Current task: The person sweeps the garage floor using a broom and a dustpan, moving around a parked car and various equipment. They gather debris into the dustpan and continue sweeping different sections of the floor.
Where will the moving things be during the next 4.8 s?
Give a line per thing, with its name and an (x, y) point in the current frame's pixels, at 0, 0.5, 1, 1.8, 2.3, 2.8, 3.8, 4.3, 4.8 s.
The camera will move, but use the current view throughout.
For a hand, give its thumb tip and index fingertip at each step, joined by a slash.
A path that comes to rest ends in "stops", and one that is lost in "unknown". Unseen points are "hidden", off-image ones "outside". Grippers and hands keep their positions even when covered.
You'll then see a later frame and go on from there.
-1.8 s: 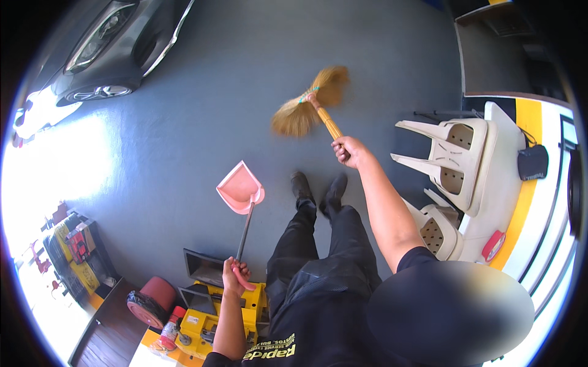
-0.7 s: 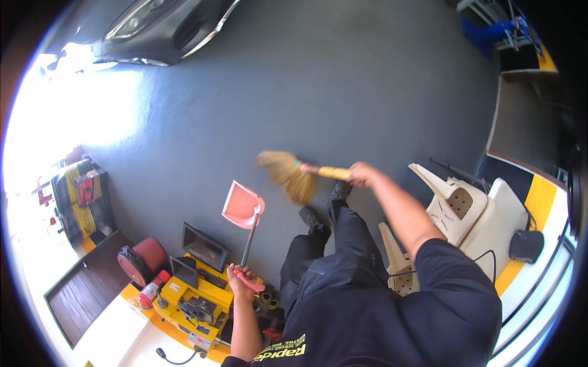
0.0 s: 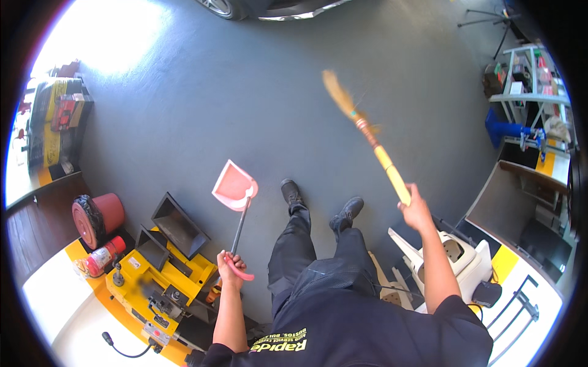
straw broom with yellow handle: (362, 125) (218, 171) (336, 73) (335, 38) (304, 22) (425, 69) (464, 194) (431, 122) (400, 100)
pink long-handled dustpan: (239, 191) (205, 199) (243, 176) (269, 72) (255, 78) (324, 53) (400, 79) (396, 80) (377, 51)
left hand: (223, 251)/(230, 258) (205, 261)/(214, 267) (219, 226)/(228, 233) (225, 108)/(230, 115) (211, 99)/(212, 107) (267, 57)/(266, 65) (381, 36)/(375, 42) (375, 33)/(372, 39) (335, 15)/(328, 18)
right hand: (400, 201)/(407, 184) (260, 177)/(262, 175) (382, 100)/(381, 97) (404, 80)/(396, 77) (319, 44)/(320, 46) (427, 98)/(426, 98) (447, 195)/(446, 196) (404, 136)/(400, 138) (391, 143)/(393, 147)

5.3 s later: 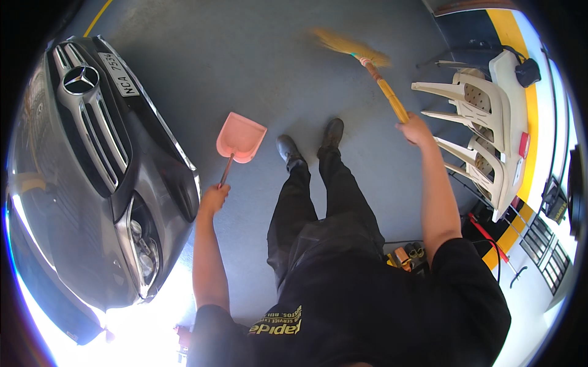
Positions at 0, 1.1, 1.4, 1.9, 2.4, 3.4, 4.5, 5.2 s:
straw broom with yellow handle: (366, 63) (316, 132) (324, 112) (282, 148) (299, 88) (292, 128) (361, 22) (471, 109)
pink long-handled dustpan: (239, 142) (241, 145) (240, 158) (241, 164) (243, 168) (229, 168) (287, 107) (368, 63)
left hand: (227, 187)/(224, 196) (231, 185)/(228, 196) (229, 194)/(229, 205) (225, 191)/(224, 203) (232, 216)/(234, 225) (238, 216)/(242, 225) (250, 179)/(254, 193) (324, 92)/(327, 108)
right hand: (398, 127)/(404, 119) (387, 191)/(387, 177) (356, 173)/(362, 160) (349, 186)/(347, 171) (358, 147)/(356, 129) (387, 179)/(385, 168) (387, 94)/(382, 93) (468, 152)/(467, 152)

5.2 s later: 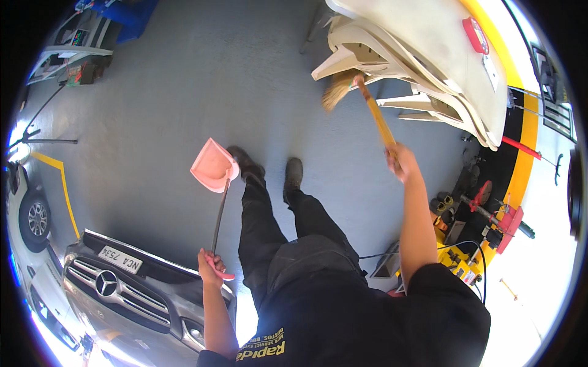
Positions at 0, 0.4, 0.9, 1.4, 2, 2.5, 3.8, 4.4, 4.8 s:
straw broom with yellow handle: (361, 84) (334, 76) (240, 103) (183, 37) (221, 5) outside (119, 27) (68, 121) (57, 136)
pink long-handled dustpan: (218, 170) (183, 145) (157, 146) (160, 154) (140, 118) (143, 93) (122, 156) (125, 134) (125, 117)
left hand: (201, 249)/(210, 257) (163, 217)/(170, 226) (152, 210)/(159, 218) (153, 218)/(160, 225) (145, 184)/(154, 188) (147, 148)/(155, 151) (147, 155)/(152, 151) (143, 111)/(146, 99) (155, 66)/(155, 52)
right hand: (388, 147)/(388, 147) (351, 117)/(356, 113) (263, 132)/(266, 130) (249, 40)/(253, 41) (248, 15)/(250, 15) outside outside (73, 96)/(73, 92) (72, 82)/(75, 80)

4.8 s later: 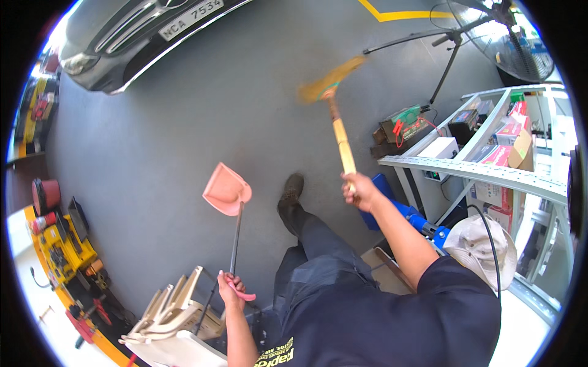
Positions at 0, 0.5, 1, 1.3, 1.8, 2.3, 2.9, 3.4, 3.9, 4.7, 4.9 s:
straw broom with yellow handle: (331, 96) (242, 245) (311, 100) (334, 36) (266, 26) (215, 43) outside outside (349, 47) outside outside
pink long-handled dustpan: (230, 194) (185, 259) (240, 196) (240, 132) (197, 105) (219, 92) (266, 18) outside outside outside outside
left hand: (220, 269)/(230, 277) (219, 314)/(231, 317) (234, 255)/(248, 261) (229, 208)/(243, 214) (201, 170)/(210, 174) (207, 139)/(217, 142) (236, 29)/(242, 28) (252, 7)/(248, 10) outside outside outside
right hand: (344, 176)/(345, 177) (289, 249)/(290, 248) (353, 101)/(357, 101) (357, 51)/(360, 52) (334, 44)/(334, 44) (234, 47)/(237, 47) outside outside/(401, 3) (353, 50)/(352, 51) outside outside

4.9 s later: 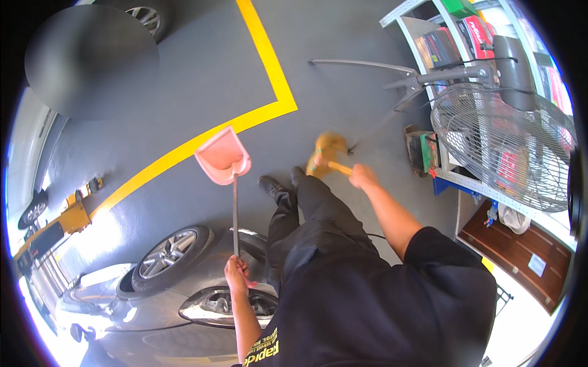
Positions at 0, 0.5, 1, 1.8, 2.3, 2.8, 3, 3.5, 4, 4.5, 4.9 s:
straw broom with yellow handle: (322, 162) (269, 61) (321, 4) (366, 56) (345, 6) (205, 53) (171, 141) (154, 194) (158, 90) (107, 187) (109, 223)
pink long-handled dustpan: (226, 161) (200, 140) (224, 91) (231, 92) (209, 98) (142, 154) (122, 191) (119, 224) (94, 205) (81, 214) (81, 241)
left hand: (232, 256)/(238, 264) (202, 239)/(209, 247) (208, 188)/(214, 198) (210, 171)/(215, 181) (207, 190)/(216, 198) (194, 224)/(203, 227) (184, 246)/(192, 249) (172, 269)/(179, 270) (125, 252)/(130, 251) (107, 256)/(110, 255) (104, 273)/(107, 272)
right hand: (353, 177)/(355, 174) (298, 92)/(300, 91) (387, 15)/(381, 10) (394, 61)/(396, 61) (365, 19)/(366, 19) (294, 18)/(294, 20) (244, 97)/(247, 97) (170, 187)/(176, 185) (173, 89)/(176, 90) (118, 197)/(126, 188) (118, 215)/(122, 214)

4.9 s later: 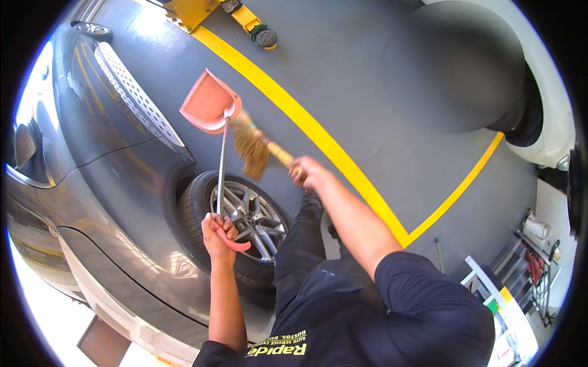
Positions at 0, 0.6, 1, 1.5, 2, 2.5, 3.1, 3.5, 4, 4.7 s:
straw broom with yellow handle: (260, 136) (415, 133) (394, 119) (188, 103) (241, 50) (377, 110) (356, 1) outside (397, 22) (460, 163)
pink long-handled dustpan: (213, 106) (254, 112) (203, 66) (157, 57) (181, 72) (227, 35) outside outside outside (460, 109)
left hand: (208, 215)/(219, 224) (225, 199)/(236, 210) (196, 150)/(206, 161) (168, 140)/(176, 148) (175, 154)/(181, 163) (192, 123)/(195, 134) (204, 18)/(203, 26) (187, 7)/(185, 15) outside (427, 59)/(420, 62)
right hand: (290, 162)/(292, 166) (435, 167)/(430, 171) (409, 188)/(409, 180) (222, 125)/(221, 125) (275, 72)/(273, 80) (403, 155)/(401, 160) (386, 49)/(383, 53) outside (403, 33)/(398, 34) (453, 183)/(452, 184)

